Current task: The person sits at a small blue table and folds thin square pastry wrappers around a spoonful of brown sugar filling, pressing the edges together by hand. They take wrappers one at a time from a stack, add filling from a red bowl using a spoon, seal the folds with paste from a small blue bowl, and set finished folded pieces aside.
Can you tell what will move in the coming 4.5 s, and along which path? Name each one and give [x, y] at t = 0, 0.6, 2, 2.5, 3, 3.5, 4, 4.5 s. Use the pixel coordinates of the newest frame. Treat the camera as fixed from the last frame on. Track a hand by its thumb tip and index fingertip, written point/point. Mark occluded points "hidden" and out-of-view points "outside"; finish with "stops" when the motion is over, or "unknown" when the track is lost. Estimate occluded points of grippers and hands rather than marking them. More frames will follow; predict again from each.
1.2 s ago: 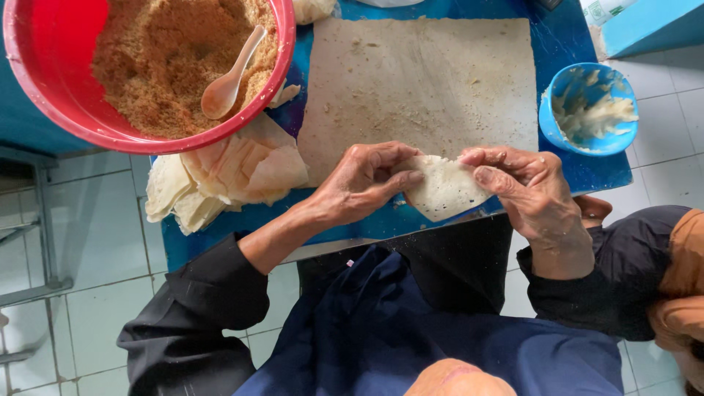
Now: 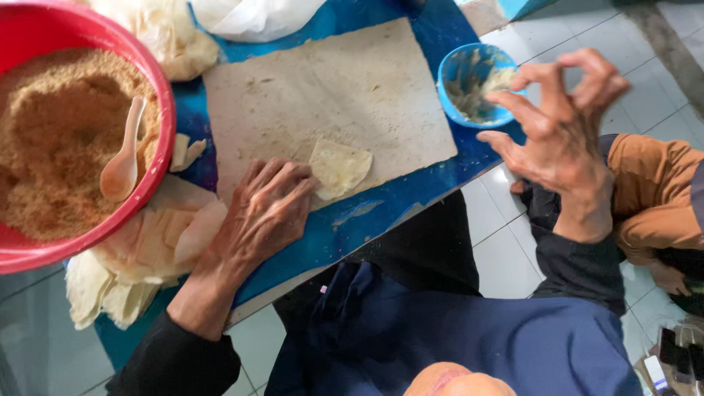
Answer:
left hand: [305, 197]/[316, 185] [305, 195]/[317, 184] [311, 199]/[308, 194] [313, 201]/[309, 193] [313, 201]/[308, 194] [311, 203]/[309, 195] [317, 204]/[316, 191] [328, 184]/[327, 165]
right hand: [480, 142]/[493, 111] [470, 138]/[485, 118] [363, 144]/[338, 140] [377, 167]/[342, 163] [354, 156]/[316, 141] [357, 162]/[324, 151] [369, 178]/[348, 171] [172, 96]/[164, 84]

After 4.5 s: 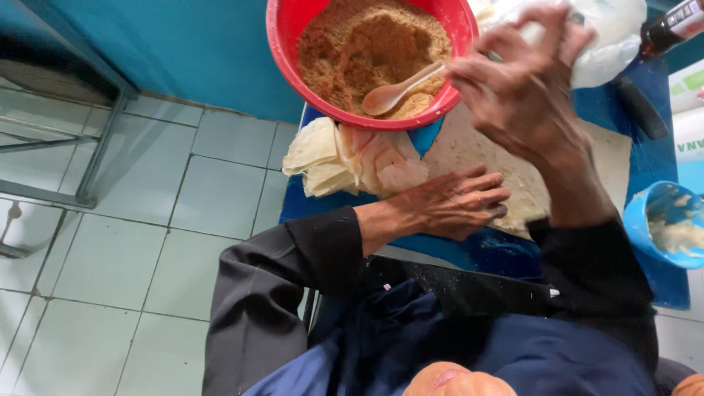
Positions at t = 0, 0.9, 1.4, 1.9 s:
pale plastic spoon: [399, 90] [402, 80] [531, 136] [534, 218]
left hand: [482, 222]/[495, 209] [487, 221]/[497, 211] [474, 222]/[484, 214] [469, 224]/[478, 219]
right hand: [457, 89]/[462, 79] [427, 55]/[425, 61] [575, 134]/[561, 136] [556, 224]/[558, 217]

